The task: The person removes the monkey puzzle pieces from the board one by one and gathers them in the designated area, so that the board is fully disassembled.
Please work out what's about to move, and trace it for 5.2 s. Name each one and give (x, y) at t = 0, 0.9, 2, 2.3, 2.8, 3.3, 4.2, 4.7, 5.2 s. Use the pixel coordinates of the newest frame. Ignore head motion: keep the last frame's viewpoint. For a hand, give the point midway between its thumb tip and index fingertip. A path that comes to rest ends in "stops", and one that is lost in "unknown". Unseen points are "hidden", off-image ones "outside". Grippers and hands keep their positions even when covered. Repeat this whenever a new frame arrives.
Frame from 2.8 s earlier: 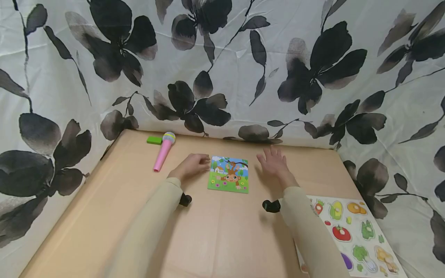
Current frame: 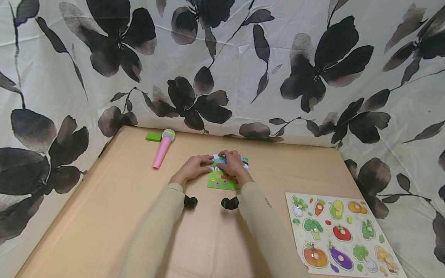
puzzle piece with sky and green leaves: (219, 160) (220, 159) (246, 153) (253, 154) stops
right hand: (216, 160) (218, 158) (246, 154) (254, 154) stops

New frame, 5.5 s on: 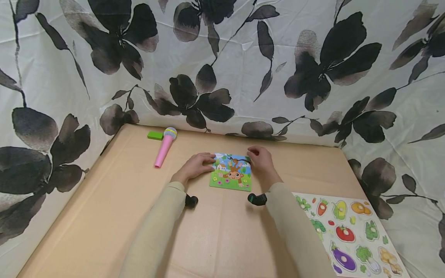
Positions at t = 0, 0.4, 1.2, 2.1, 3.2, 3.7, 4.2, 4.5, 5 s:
puzzle piece with branch and monkey tail: (233, 161) (233, 161) (230, 160) (230, 160) (254, 150) (273, 156) stops
right hand: (247, 151) (232, 156) (225, 162) (226, 161) (250, 149) (275, 155) stops

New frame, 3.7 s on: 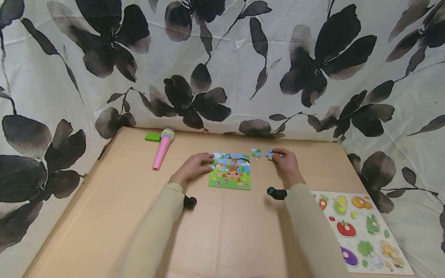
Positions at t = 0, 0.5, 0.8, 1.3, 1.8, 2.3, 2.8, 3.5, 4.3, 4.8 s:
right hand: (273, 153) (273, 154) (273, 154) (274, 154) (273, 155) (272, 155) (261, 151) (242, 157) (239, 163) (237, 164)

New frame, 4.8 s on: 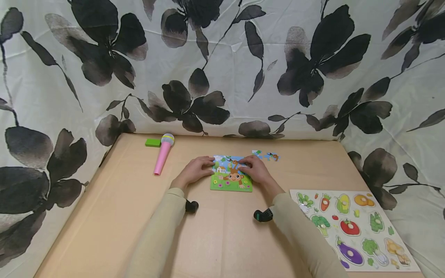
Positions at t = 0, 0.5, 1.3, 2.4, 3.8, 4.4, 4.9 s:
puzzle piece with sky and dark branch: (240, 161) (240, 161) (239, 161) (241, 161) (245, 160) (258, 156) (280, 149)
right hand: (238, 166) (237, 167) (237, 168) (238, 166) (243, 161) (252, 155) (277, 149)

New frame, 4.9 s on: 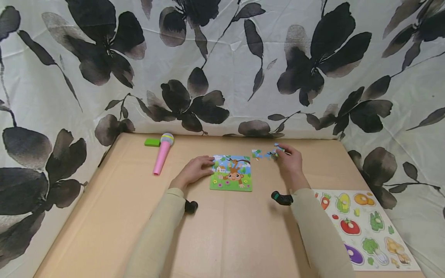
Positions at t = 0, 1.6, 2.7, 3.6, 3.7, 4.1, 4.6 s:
puzzle piece with sky and dark branch: (280, 148) (287, 158) (283, 156) (289, 159) stops
right hand: (277, 148) (290, 158) (278, 153) (234, 161) (231, 162) (225, 164) (222, 169)

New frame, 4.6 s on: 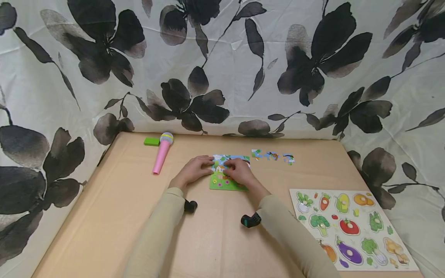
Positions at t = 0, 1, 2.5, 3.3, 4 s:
puzzle piece with white house: (220, 169) (220, 167) (222, 167) (235, 163) (259, 164)
right hand: (221, 169) (220, 169) (219, 169) (232, 162) (260, 164)

